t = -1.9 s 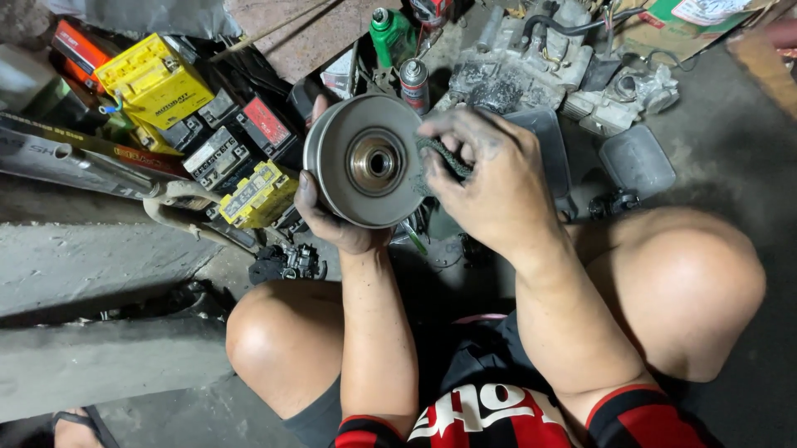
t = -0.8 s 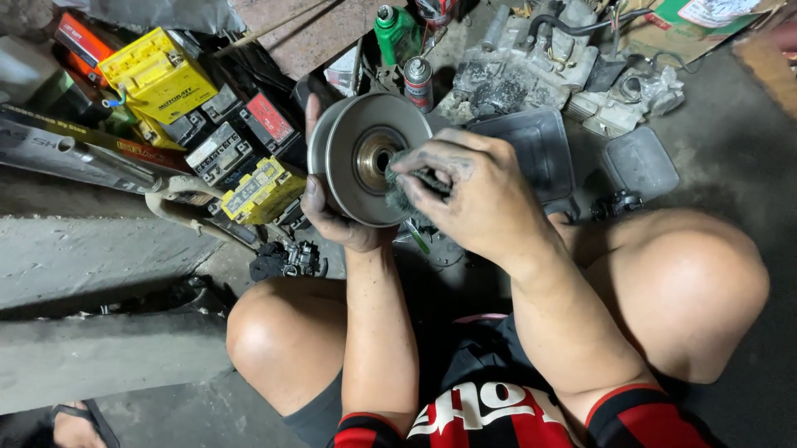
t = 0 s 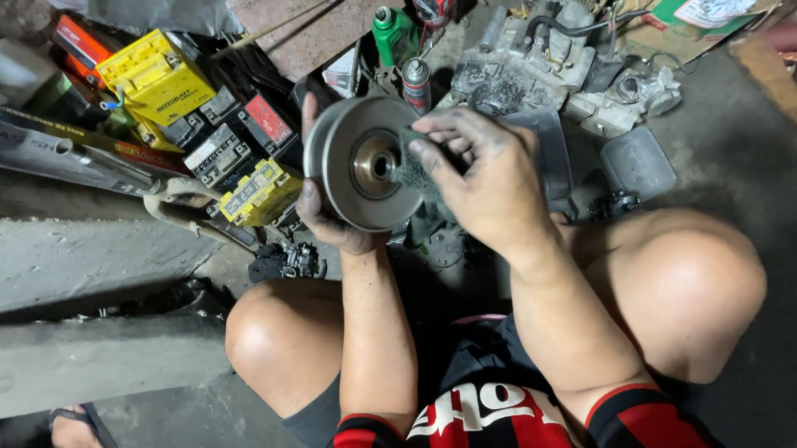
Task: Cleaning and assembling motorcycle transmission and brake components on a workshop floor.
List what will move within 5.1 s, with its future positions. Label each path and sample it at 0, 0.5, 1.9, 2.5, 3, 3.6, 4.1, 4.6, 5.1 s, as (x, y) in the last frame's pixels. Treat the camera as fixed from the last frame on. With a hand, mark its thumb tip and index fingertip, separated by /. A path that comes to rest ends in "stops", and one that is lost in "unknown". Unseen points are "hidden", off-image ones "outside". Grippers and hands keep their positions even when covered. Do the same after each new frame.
round metal transmission pulley: (370, 164) (373, 158) (396, 192) (411, 115) (361, 129) (373, 153) (368, 162) (409, 188) (393, 169)
dark green cleaning rag: (423, 177) (413, 181) (458, 170) (459, 124) (402, 180) (411, 171) (423, 180) (448, 141) (453, 181)
left hand: (306, 185)/(304, 99) (316, 174)/(313, 102) (350, 204)/(347, 95) (338, 137)/(344, 122) (314, 149)/(325, 133) (319, 167)/(341, 120) (305, 177)/(334, 125) (360, 172)/(415, 120) (348, 168)/(377, 107)
right hand: (418, 147)/(413, 132) (398, 193)/(394, 194) (447, 163)/(440, 137) (458, 112)/(456, 94) (394, 182)/(388, 168) (397, 163)/(421, 145) (433, 185)/(411, 169) (445, 146)/(437, 136) (450, 179)/(442, 147)

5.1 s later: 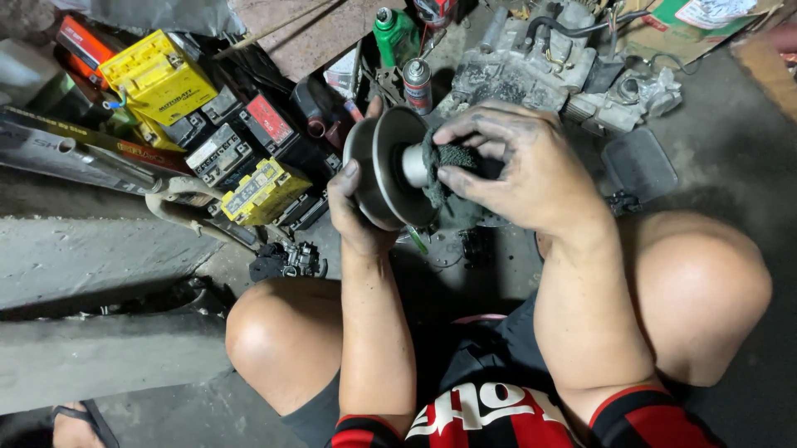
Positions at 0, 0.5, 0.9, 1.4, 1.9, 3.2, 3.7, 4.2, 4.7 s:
round metal transmission pulley: (394, 168) (389, 168) (385, 170) (403, 167) (394, 165) (381, 170) (378, 166) (351, 163) (337, 165)
dark green cleaning rag: (453, 180) (446, 184) (439, 146) (452, 145) (447, 154) (433, 142) (440, 149) (461, 138) (440, 172)
left hand: (349, 167)/(378, 106) (366, 192)/(347, 100) (372, 192)/(364, 109) (411, 204)/(361, 97) (378, 198)/(359, 101) (323, 181)/(327, 96) (315, 169)/(333, 101) (300, 171)/(311, 117) (284, 177)/(302, 138)
right hand: (450, 178)/(442, 146) (447, 152)/(445, 130) (431, 190)/(416, 163) (433, 151)/(424, 131) (450, 123)/(449, 108) (446, 170)/(435, 141) (464, 149)/(452, 134) (498, 126)/(497, 90) (452, 147)/(440, 140)

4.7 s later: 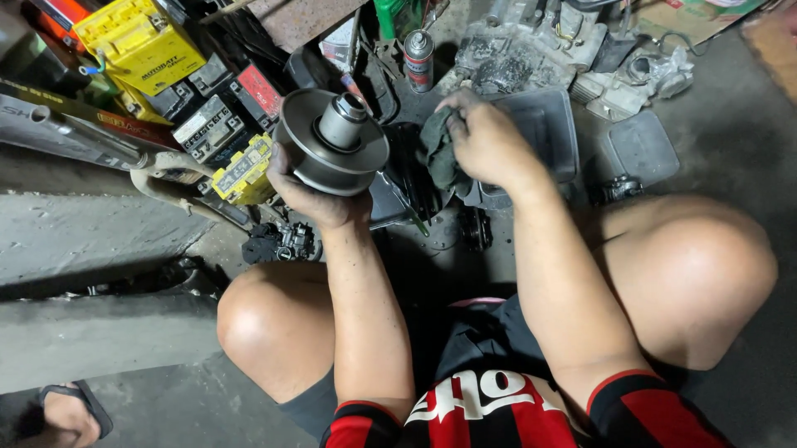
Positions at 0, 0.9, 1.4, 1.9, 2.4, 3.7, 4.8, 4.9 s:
round metal transmission pulley: (331, 141) (395, 136) (451, 131) (466, 136) (476, 125) (464, 123) (432, 146) (425, 152)
left hand: (274, 153)/(293, 111) (361, 144)/(355, 61) (416, 120)/(430, 59) (426, 105)/(460, 75) (458, 142)/(440, 65) (425, 117)/(435, 79) (379, 154)/(399, 80) (363, 154)/(393, 104)
right hand: (454, 123)/(442, 115) (438, 204)/(458, 35) (462, 211)/(460, 63) (476, 219)/(462, 81) (479, 194)/(490, 60) (460, 204)/(474, 61) (441, 235)/(445, 71) (439, 245)/(440, 88)

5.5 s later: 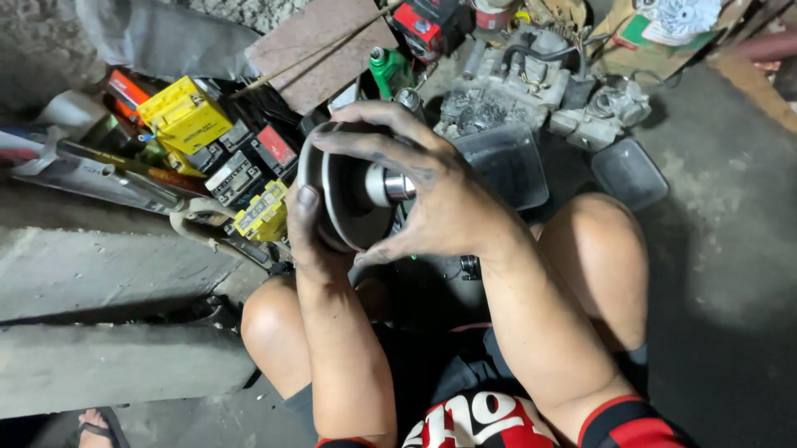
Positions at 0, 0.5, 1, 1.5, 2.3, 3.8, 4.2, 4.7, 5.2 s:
round metal transmission pulley: (347, 187) (327, 190) (325, 201) (320, 197) (341, 186) (394, 167) outside outside (760, 206)
left hand: (306, 196)/(331, 141) (298, 208)/(308, 131) (307, 205)/(316, 146) (302, 195)/(303, 137) (314, 198)/(316, 136) (337, 214)/(356, 93) (523, 23)/outside outside (740, 184)/(725, 167)
right hand: (359, 265)/(325, 145) (351, 260)/(316, 133) (351, 259)/(300, 150) (347, 261)/(309, 141) (360, 237)/(332, 128) (365, 249)/(378, 99) (472, 134)/outside (740, 64)/(779, 27) (765, 196)/(767, 194)

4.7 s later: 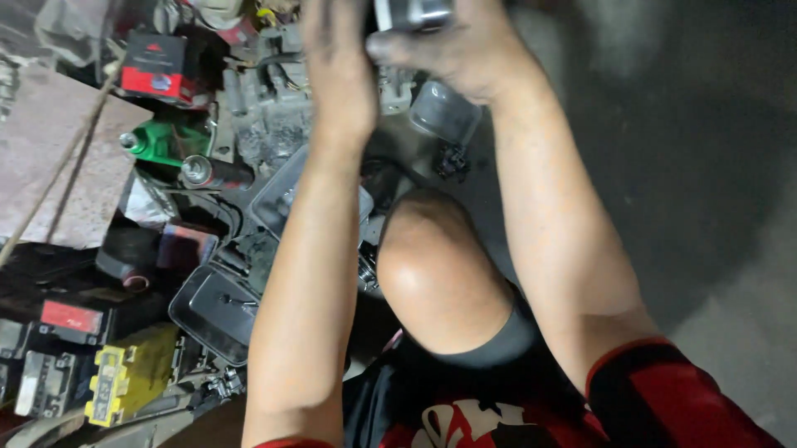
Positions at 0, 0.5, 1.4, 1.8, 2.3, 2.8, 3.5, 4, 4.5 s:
round metal transmission pulley: (405, 15) (529, 113) (509, 191) (482, 197) hidden hidden hidden hidden hidden
brake caliper assembly with pads: (367, 268) (367, 268) (367, 268) (367, 268) (367, 268) (367, 268) (344, 288) (333, 294) (352, 288)
left hand: outside (496, 114)/(484, 99) (462, 141)/(447, 129) (370, 173)/(357, 165) (216, 444)/(224, 433) (312, 386)/(311, 380) (316, 366)/(317, 366) (312, 357)/(316, 358) (311, 368)/(313, 364)
right hand: (386, 57)/(391, 10) (527, 103)/(532, 95) (499, 189)/(533, 178) (433, 163)/(447, 154) (270, 429)/(286, 417) (299, 412)/(302, 399) (338, 328)/(345, 315) (318, 331)/(316, 312) (339, 320)/(345, 280)

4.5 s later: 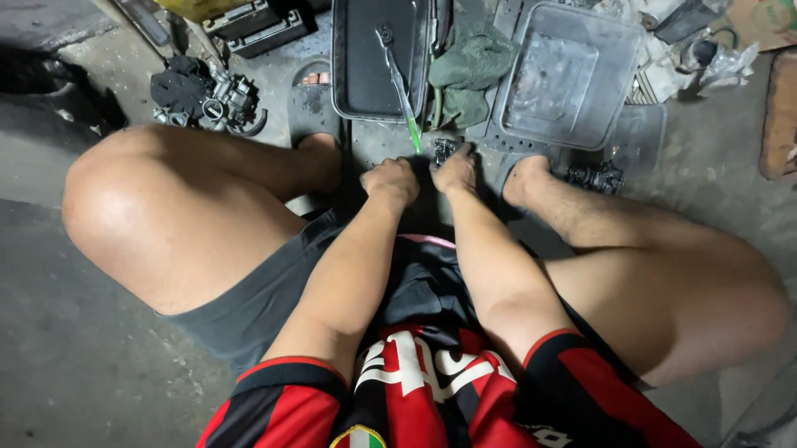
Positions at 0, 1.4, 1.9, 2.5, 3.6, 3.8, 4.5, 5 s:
brake caliper assembly with pads: (447, 153) outside outside outside outside outside outside outside
left hand: (402, 176)/(396, 172) outside outside outside outside outside outside outside
right hand: (431, 165)/(470, 146) (606, 20)/outside unknown

